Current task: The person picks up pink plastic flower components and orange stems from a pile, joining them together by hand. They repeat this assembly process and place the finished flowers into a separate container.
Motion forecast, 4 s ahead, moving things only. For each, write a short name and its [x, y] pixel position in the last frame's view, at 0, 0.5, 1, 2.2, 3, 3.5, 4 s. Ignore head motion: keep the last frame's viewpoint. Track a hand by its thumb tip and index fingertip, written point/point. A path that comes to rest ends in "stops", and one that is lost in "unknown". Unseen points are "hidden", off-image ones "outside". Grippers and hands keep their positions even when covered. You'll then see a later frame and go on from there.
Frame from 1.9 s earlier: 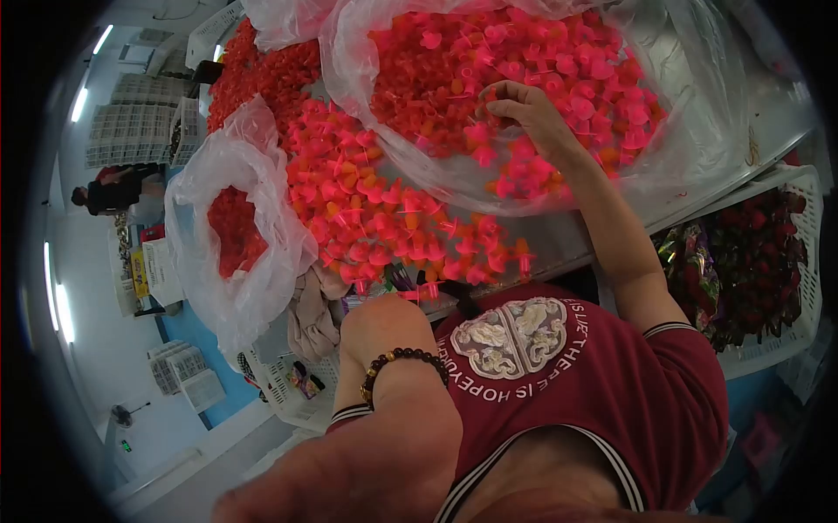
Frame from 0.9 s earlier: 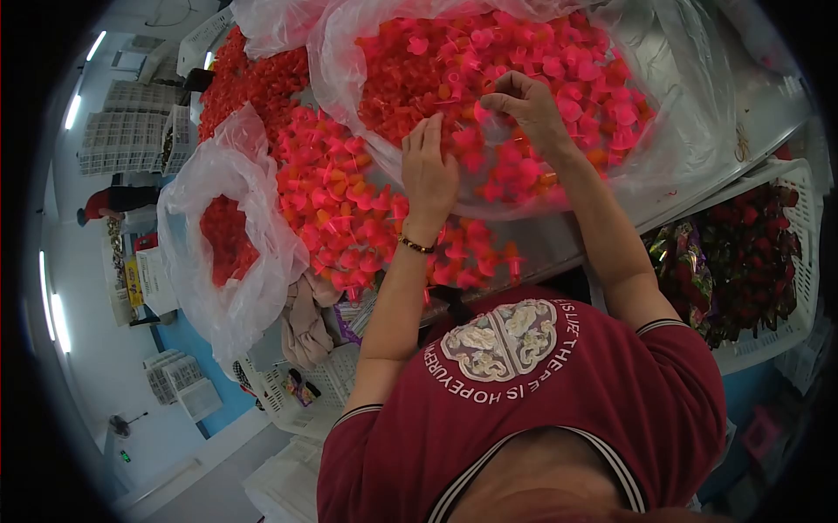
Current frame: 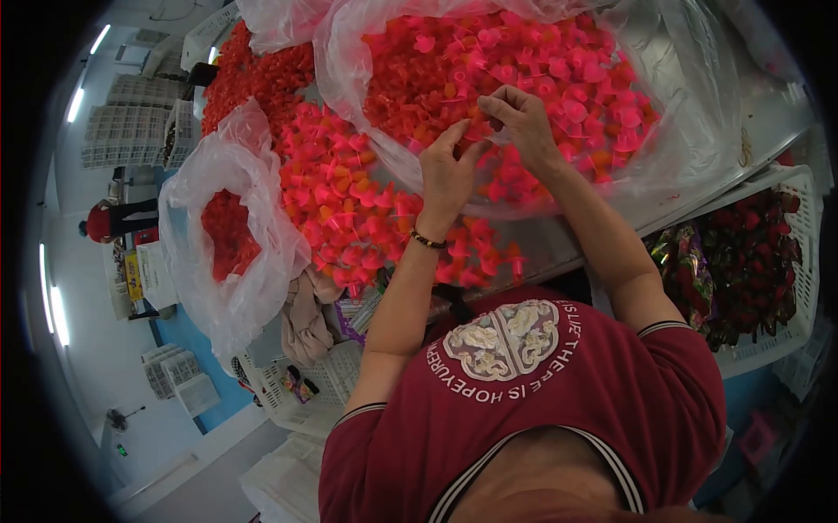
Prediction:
pink plastic flower piece: hidden hidden hidden hidden [448, 135] [443, 136] [436, 159]
red-orange plastic stem: [478, 115] [463, 131] hidden hidden hidden hidden hidden
red-orange plastic stem: hidden hidden hidden hidden [474, 126] [466, 128] [451, 154]
left hand: [484, 144]/[470, 124] [475, 154]/[462, 135] [425, 157]/[405, 136] [477, 189]/[483, 161] [455, 137]/[454, 130] [459, 146]/[438, 124] [455, 167]/[432, 147]
right hand: [482, 97]/[487, 110] [465, 120]/[476, 128] [454, 131]/[461, 135] [494, 155]/[491, 145] [481, 111]/[478, 121] [472, 118]/[482, 119] [450, 145]/[460, 156]

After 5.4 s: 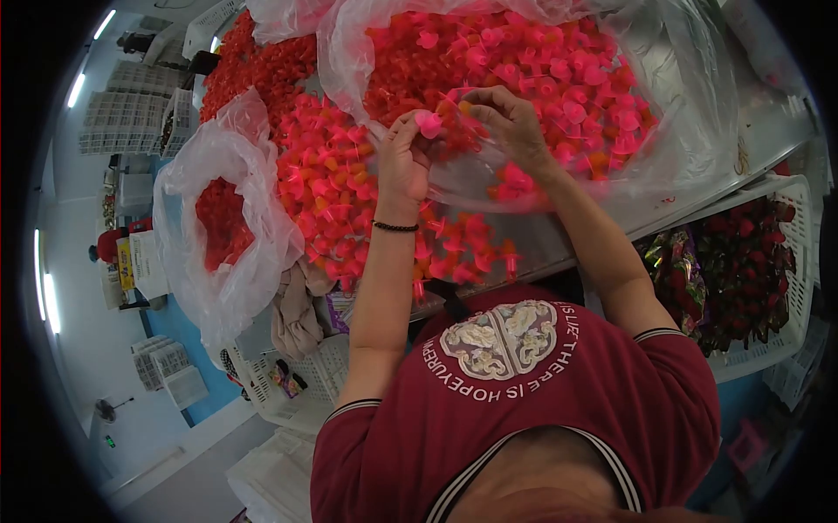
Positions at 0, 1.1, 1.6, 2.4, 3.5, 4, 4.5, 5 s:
pink plastic flower piece: hidden [435, 170] [429, 175] [443, 186] hidden hidden hidden hidden
pink plastic flower piece: [428, 124] [444, 137] [433, 141] [460, 144] [296, 168] hidden hidden hidden
pink plastic flower piece: hidden hidden hidden hidden hidden [404, 157] [419, 150] [421, 151]
red-orange plastic stem: hidden hidden hidden hidden hidden [452, 130] [441, 143] [440, 146]
left hand: [412, 117]/[422, 112] [423, 134]/[437, 132] [415, 139]/[433, 137] [442, 141]/[455, 154] [308, 162]/[301, 163] [404, 155]/[401, 138] [431, 156]/[418, 130] [430, 157]/[417, 130]
right hand: [471, 110]/[467, 98] [488, 132]/[477, 115] [474, 120]/[474, 106] [469, 116]/[476, 128] [462, 141]/[470, 129] [457, 138]/[453, 132] [454, 144]/[440, 131] [454, 144]/[442, 136]

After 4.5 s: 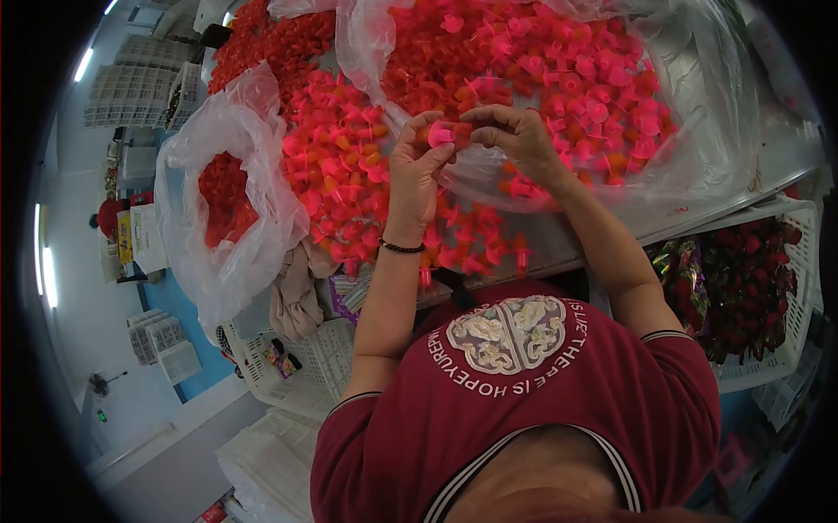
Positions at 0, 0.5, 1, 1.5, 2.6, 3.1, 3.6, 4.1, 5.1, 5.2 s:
pink plastic flower piece: [439, 135] [440, 137] [443, 132] [448, 136] [452, 148] hidden hidden hidden hidden hidden
red-orange plastic stem: [462, 129] [461, 133] [464, 129] [467, 134] [461, 148] hidden hidden hidden hidden hidden
left hand: [451, 142]/[439, 115] [449, 143]/[439, 114] [453, 136]/[442, 114] [463, 143]/[455, 118] [435, 124]/[448, 144] [303, 110]/[301, 109] [540, 173]/[541, 144] [557, 167]/[558, 140] [552, 163]/[554, 130] [547, 150]/[544, 118]
right hand: [476, 132]/[462, 118] [475, 132]/[463, 123] [477, 132]/[467, 127] [474, 141]/[463, 129] [464, 136]/[479, 161] [501, 99]/[500, 90] [526, 105]/[524, 102] [502, 94]/[497, 78] [674, 411]/[668, 413] [689, 428]/[687, 428]

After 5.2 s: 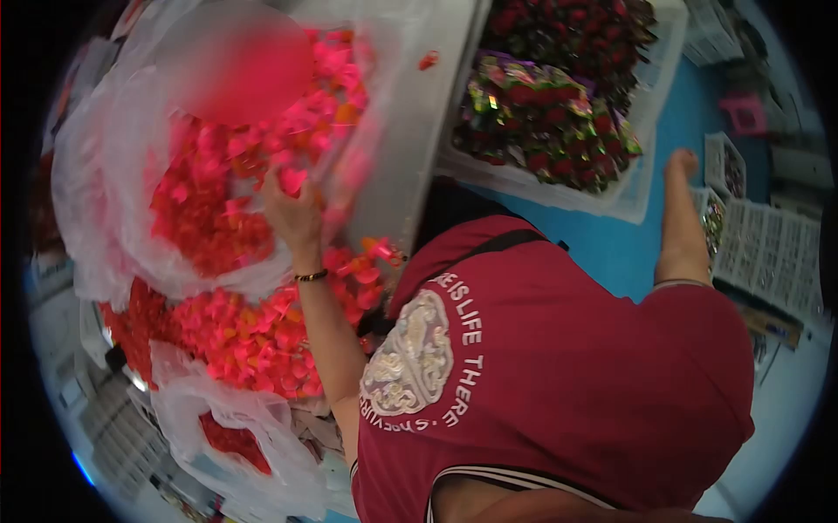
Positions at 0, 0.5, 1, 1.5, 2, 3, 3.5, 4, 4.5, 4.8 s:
pink plastic flower piece: [292, 182] [253, 218] [264, 220] [235, 279] [241, 267] [262, 266] [254, 290] [254, 305] [218, 387] hidden
red-orange plastic stem: hidden hidden hidden hidden [237, 236] [265, 244] [260, 263] [262, 282] hidden hidden
left hand: [303, 176]/[275, 164] [253, 212]/[247, 203] [277, 208]/[269, 200] [237, 275]/[231, 263] [254, 259]/[238, 250] [274, 265]/[267, 244] [264, 286]/[252, 269] [260, 293]/[251, 279] [215, 376]/[203, 380] [222, 335]/[223, 321]
right hand: [685, 147]/[684, 149] [310, 77]/[291, 56] [257, 168]/[246, 144] [241, 215]/[236, 211] [225, 219]/[219, 223] [256, 235]/[259, 229] [250, 241]/[259, 231] [250, 274]/[263, 263] [277, 241]/[265, 237] [269, 245]/[264, 241]

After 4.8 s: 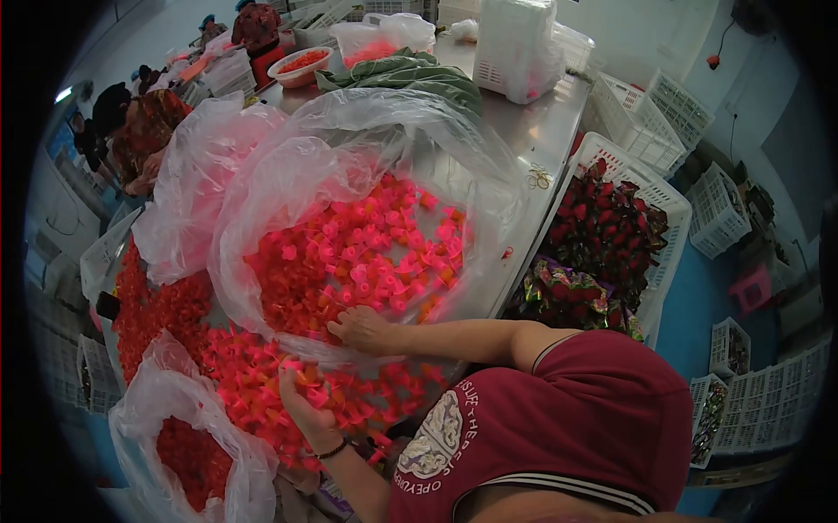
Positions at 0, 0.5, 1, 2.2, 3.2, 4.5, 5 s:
pink plastic flower piece: [291, 366] [323, 348] [328, 336] [346, 337] [348, 336] [240, 389] hidden
red-orange plastic stem: hidden [335, 336] [341, 323] [356, 318] [359, 329] hidden hidden
left hand: [287, 366]/[292, 357] [328, 345]/[319, 333] [334, 339]/[329, 317] [356, 340]/[340, 325] [364, 343]/[342, 327] [251, 386]/[229, 374] [328, 350]/[320, 331]
right hand: [346, 334]/[342, 329] [341, 331]/[336, 325] [342, 312]/[339, 313] [363, 308]/[358, 305] [369, 323]/[364, 321] [343, 307]/[336, 301] [342, 327]/[334, 324]

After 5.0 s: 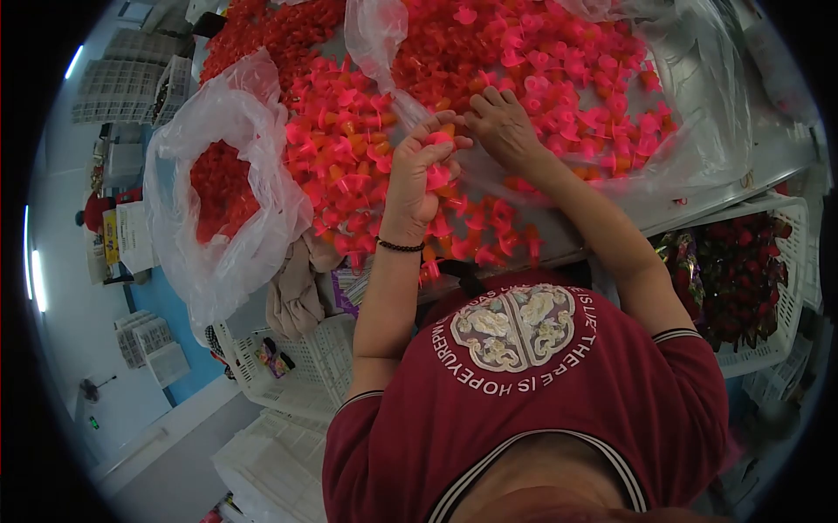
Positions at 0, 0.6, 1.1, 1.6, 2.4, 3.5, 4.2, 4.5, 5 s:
pink plastic flower piece: [440, 137] [469, 125] [482, 139] [478, 135] [479, 139] [391, 126] hidden hidden hidden
pink plastic flower piece: [439, 177] [465, 177] [473, 183] [475, 186] [478, 190] [397, 179] [396, 151] [422, 134] [424, 128]
red-orange plastic stem: hidden [493, 105] [492, 115] [492, 115] [489, 122] [409, 118] hidden hidden hidden
left hand: [451, 145]/[455, 118] [474, 130]/[479, 121] [462, 124]/[494, 130] [456, 120]/[499, 138] [457, 122]/[502, 151] [393, 125]/[396, 118] [356, 120]/[376, 112] [408, 117]/[417, 113] [437, 134]/[433, 109]
right hand: [478, 127]/[471, 118] [504, 94]/[502, 99] [505, 99]/[502, 102] [506, 101]/[501, 104] [499, 114]/[497, 114] [476, 157]/[467, 138] outside [499, 502]/[441, 505] [480, 107]/[476, 102]

